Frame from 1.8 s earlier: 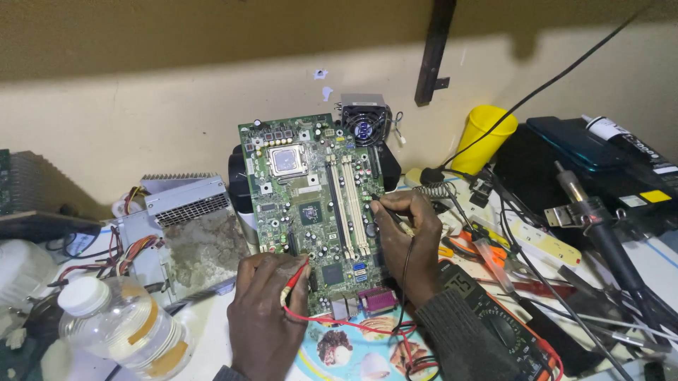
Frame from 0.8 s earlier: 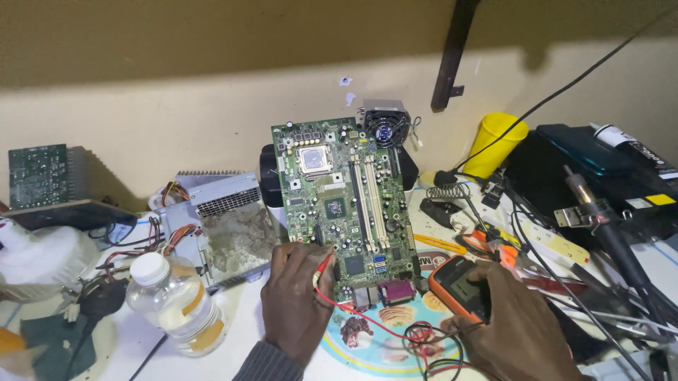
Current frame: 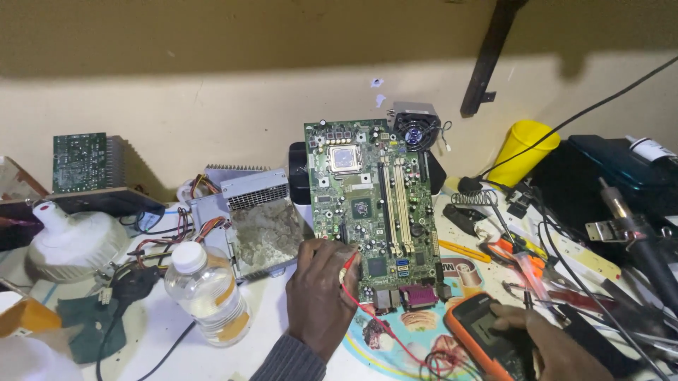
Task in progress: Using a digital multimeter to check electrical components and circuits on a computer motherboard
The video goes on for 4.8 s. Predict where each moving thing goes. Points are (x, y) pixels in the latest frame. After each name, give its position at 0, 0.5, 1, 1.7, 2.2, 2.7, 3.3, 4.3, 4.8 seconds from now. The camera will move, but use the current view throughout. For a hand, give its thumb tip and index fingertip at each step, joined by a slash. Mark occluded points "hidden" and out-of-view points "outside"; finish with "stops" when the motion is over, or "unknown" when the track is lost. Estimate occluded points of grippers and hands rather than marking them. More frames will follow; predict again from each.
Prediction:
orange and grey digital multimeter: (500, 344) (416, 247) (381, 226) (383, 229) (388, 291) (392, 350) (392, 350) hidden hidden
black test probe with lead: (529, 309) (440, 234) (418, 224) (447, 249) (469, 284) (490, 317) (447, 186) hidden hidden
right hand: outside/(492, 328) (385, 255)/(421, 198) (374, 226)/(400, 189) (399, 255)/(416, 226) unknown

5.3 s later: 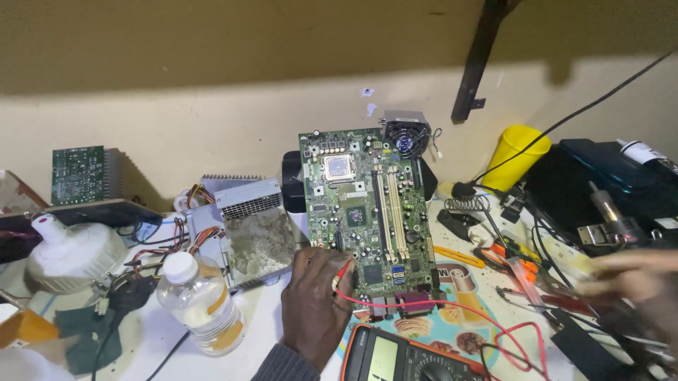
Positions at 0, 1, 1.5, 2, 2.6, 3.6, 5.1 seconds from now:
black test probe with lead: (585, 279) (490, 178) (449, 173) (451, 168) (455, 188) (451, 191) (448, 192)
right hand: (546, 308)/(531, 280) (508, 250)/(460, 150) (433, 169)/(425, 164) (431, 163)/(428, 164) (436, 186)/(437, 185) (431, 189)/(430, 194) (428, 189)/(429, 192)

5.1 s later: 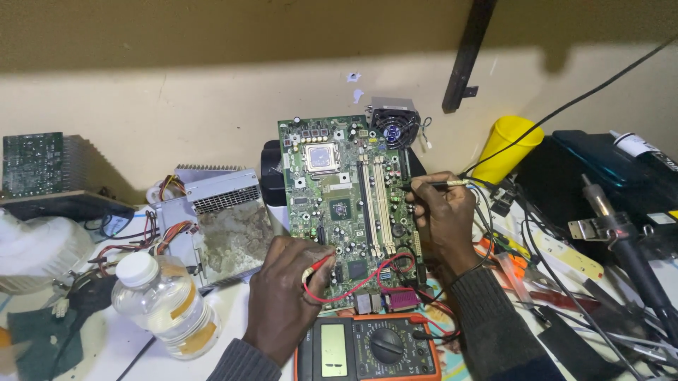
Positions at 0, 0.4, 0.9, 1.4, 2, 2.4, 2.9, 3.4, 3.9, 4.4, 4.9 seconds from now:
black test probe with lead: (436, 184) (436, 185) (437, 186) (438, 187) (437, 185) (428, 189) (421, 187) stops
right hand: (416, 181)/(417, 185) (418, 182)/(417, 187) (417, 182)/(419, 185) (419, 183)/(421, 185) (419, 182)/(421, 185) (409, 186)/(411, 189) (407, 187)/(403, 191) stops

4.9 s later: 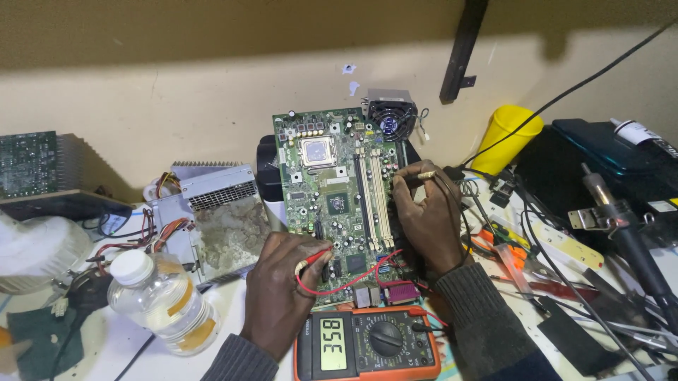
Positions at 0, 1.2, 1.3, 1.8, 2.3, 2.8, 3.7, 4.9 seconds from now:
black test probe with lead: (415, 177) (416, 177) (416, 177) (417, 176) (417, 176) (420, 176) (409, 182) (441, 177)
right hand: (402, 177)/(399, 180) (402, 177)/(399, 181) (401, 178)/(400, 180) (402, 177)/(400, 181) (402, 177)/(400, 180) (404, 177)/(403, 181) (399, 180)/(398, 181) (421, 178)/(422, 177)

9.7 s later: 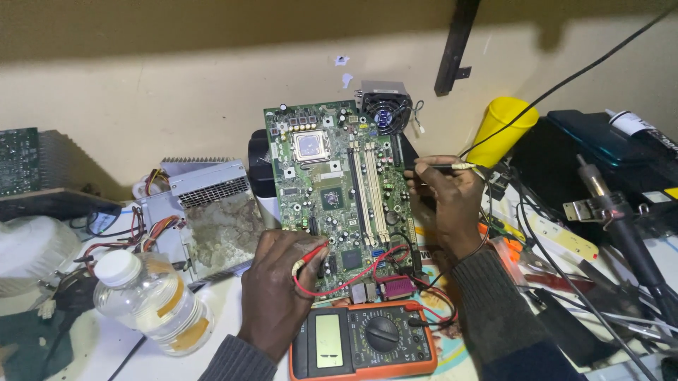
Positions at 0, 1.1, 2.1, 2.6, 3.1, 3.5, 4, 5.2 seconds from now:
right hand: (421, 166)/(419, 164) (420, 167)/(420, 175) (409, 171)/(412, 171) stops

